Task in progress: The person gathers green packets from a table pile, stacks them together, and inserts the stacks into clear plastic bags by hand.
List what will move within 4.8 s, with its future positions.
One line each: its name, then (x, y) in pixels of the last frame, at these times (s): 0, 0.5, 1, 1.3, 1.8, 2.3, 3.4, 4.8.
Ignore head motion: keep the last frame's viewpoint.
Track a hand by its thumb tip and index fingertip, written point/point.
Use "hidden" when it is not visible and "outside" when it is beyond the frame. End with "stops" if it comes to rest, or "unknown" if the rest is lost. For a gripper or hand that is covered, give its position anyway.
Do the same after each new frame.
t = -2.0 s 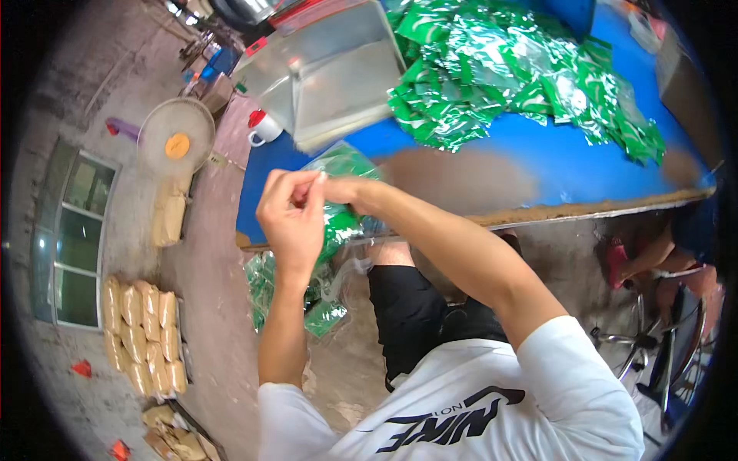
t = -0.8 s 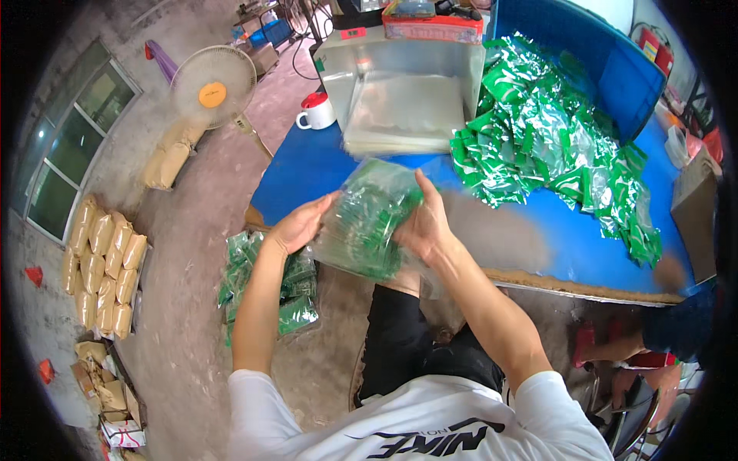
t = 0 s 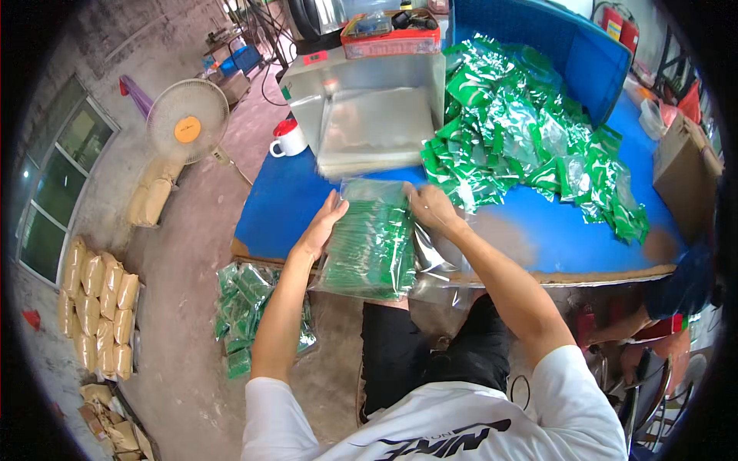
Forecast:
clear plastic bag of green packets: (369, 242) (377, 235) (383, 234) (381, 235) (376, 236) (376, 230) (387, 229) (332, 218)
left hand: (343, 202)/(335, 194) (356, 251)/(348, 214) (349, 248)/(331, 216) (354, 260)/(340, 221) (352, 245)/(332, 208) (359, 220)/(349, 177) (379, 269)/(379, 223) (458, 297)/(462, 309)
right hand: (405, 190)/(414, 198) (402, 238)/(397, 220) (422, 217)/(414, 219) (408, 245)/(404, 260) (408, 204)/(410, 224) (372, 273)/(363, 255) (475, 155)/(491, 122) (504, 248)/(519, 220)

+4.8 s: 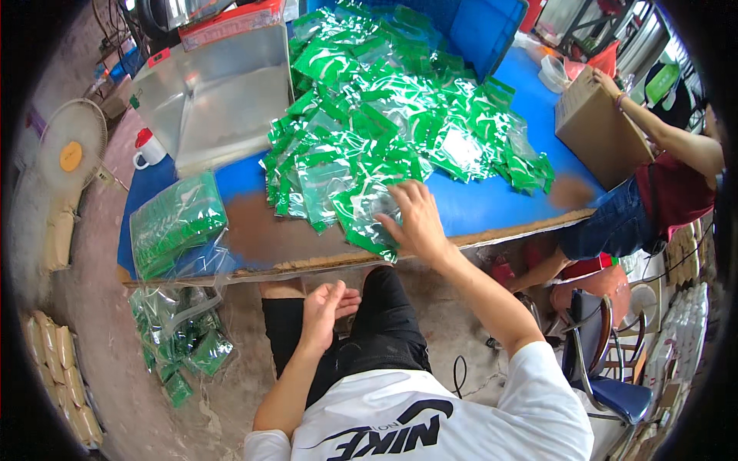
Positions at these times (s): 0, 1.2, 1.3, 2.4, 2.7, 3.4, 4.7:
stack of green packets: hidden (303, 288) (290, 292) (313, 263) (332, 263) (329, 269) (300, 276)
left hand: (337, 282)/(347, 292) (303, 302)/(300, 292) (304, 307)/(299, 294) (320, 286)/(319, 273) (334, 285)/(335, 273) (342, 295)/(344, 273) (315, 301)/(305, 280)
right hand: (379, 219)/(391, 186) (338, 270)/(346, 241) (344, 266)/(345, 246) (361, 250)/(368, 227) (358, 254)/(359, 241) (380, 263)/(375, 261) (350, 227)/(358, 190)

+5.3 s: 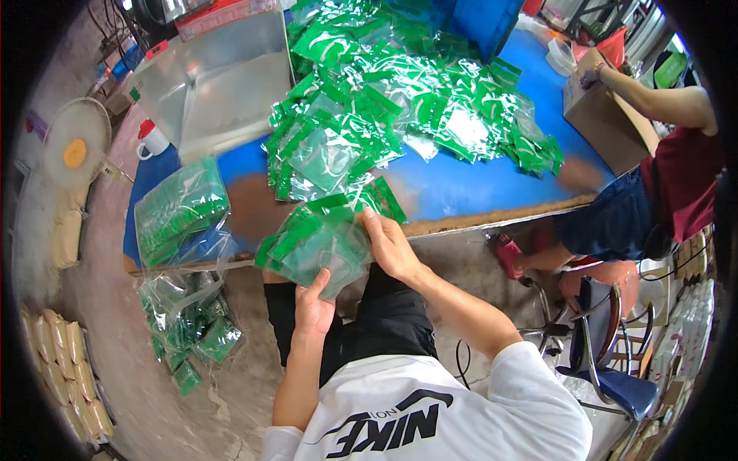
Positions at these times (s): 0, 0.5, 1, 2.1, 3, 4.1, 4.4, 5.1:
stack of green packets: (317, 245) (294, 267) (328, 188) (379, 274) (293, 263) (292, 258) (287, 259) (335, 294)
left hand: (325, 270)/(320, 251) (299, 296)/(299, 271) (349, 226)/(332, 194) (371, 289)/(366, 266) (308, 282)/(304, 262) (300, 290)/(293, 266) (298, 289)/(298, 266) (335, 328)/(332, 296)
right hand: (362, 213)/(353, 224) (376, 225)/(381, 214) (368, 220)/(377, 179) (383, 262)/(384, 244) (346, 248)/(334, 216) (331, 207)/(332, 175) (342, 274)/(331, 254) (353, 273)/(348, 273)

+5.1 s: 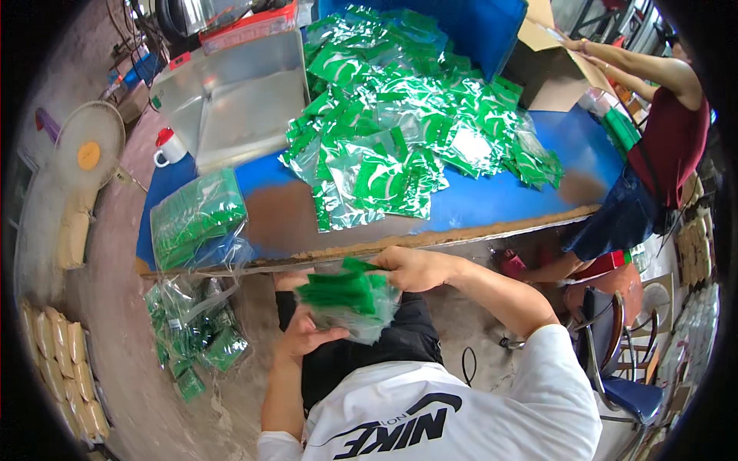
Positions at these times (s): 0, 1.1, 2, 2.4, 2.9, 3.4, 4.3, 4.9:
stack of green packets: (348, 301) (277, 283) (309, 285) (306, 285) (302, 281) (307, 275) (305, 281) (309, 269)
left hand: (346, 333)/(345, 302) (270, 292)/(290, 279) (315, 327)/(310, 292) (301, 313)/(309, 290) (308, 312)/(307, 282) (303, 297)/(308, 280) (301, 318)/(313, 283) (310, 304)/(305, 279)
right hand: (366, 280)/(360, 281) (379, 250)/(375, 239) (360, 238)/(370, 191) (375, 251)/(361, 233) (347, 250)/(347, 219) (382, 194)/(395, 183) (411, 230)/(410, 226) (348, 262)/(341, 248)

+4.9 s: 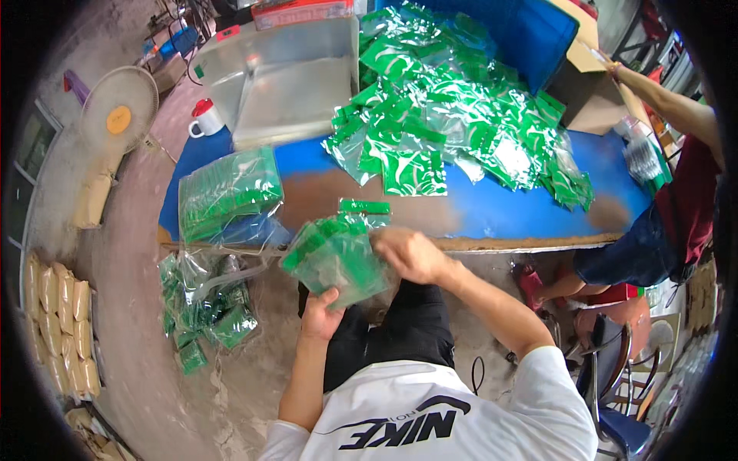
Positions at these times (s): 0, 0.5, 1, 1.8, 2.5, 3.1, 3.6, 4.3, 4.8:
stack of green packets: (336, 260) (325, 273) (338, 262) (324, 276) (319, 258) (319, 199) (355, 191) (347, 192) (358, 200)
left hand: (332, 295)/(330, 270) (318, 311)/(320, 284) (336, 299)/(336, 274) (319, 317)/(329, 287) (321, 291)/(319, 270) (329, 239)/(310, 209) (361, 226)/(333, 174) (355, 224)/(315, 164) (363, 229)/(349, 187)
right hand: (377, 257)/(371, 242) (400, 247)/(404, 228) (397, 196)/(408, 166) (407, 238)/(414, 221) (364, 242)/(358, 226) (360, 235)/(388, 149) (364, 223)/(398, 156) (354, 236)/(371, 175) (364, 236)/(372, 183)

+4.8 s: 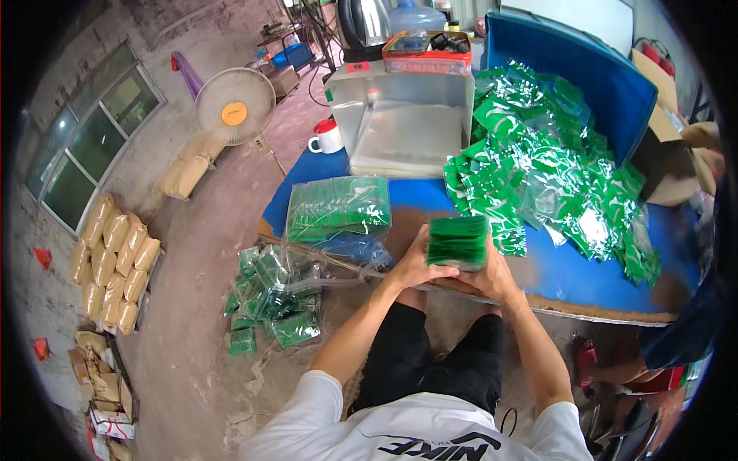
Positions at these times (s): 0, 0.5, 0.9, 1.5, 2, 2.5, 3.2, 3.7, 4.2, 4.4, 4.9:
clear plastic bag of green packets: (338, 212) (338, 212) (338, 212) (338, 212) (338, 212) (356, 222) (359, 220) (358, 221) (364, 226) stops
stack of green packets: (458, 242) (420, 264) (434, 303) (420, 323) (553, 265) (563, 264) (573, 272) (545, 279) (497, 250) (505, 253) (456, 283)
left hand: (456, 269)/(453, 229) (406, 292)/(423, 261) (340, 280)/(412, 254) (388, 297)/(395, 308) (371, 270)/(357, 257) (423, 298)/(428, 284) (420, 242)/(435, 235) (357, 275)/(364, 265) (397, 264)/(402, 250) (385, 278)/(390, 257) (397, 250)/(401, 240)
right hand: (455, 275)/(473, 230) (467, 259)/(415, 296) (447, 317)/(450, 275) (426, 343)/(446, 274) (549, 281)/(594, 259) (556, 277)/(606, 259) (564, 289)/(615, 271) (548, 292)/(581, 266) (510, 257)/(526, 240) (515, 261)/(536, 240) (464, 282)/(482, 246)

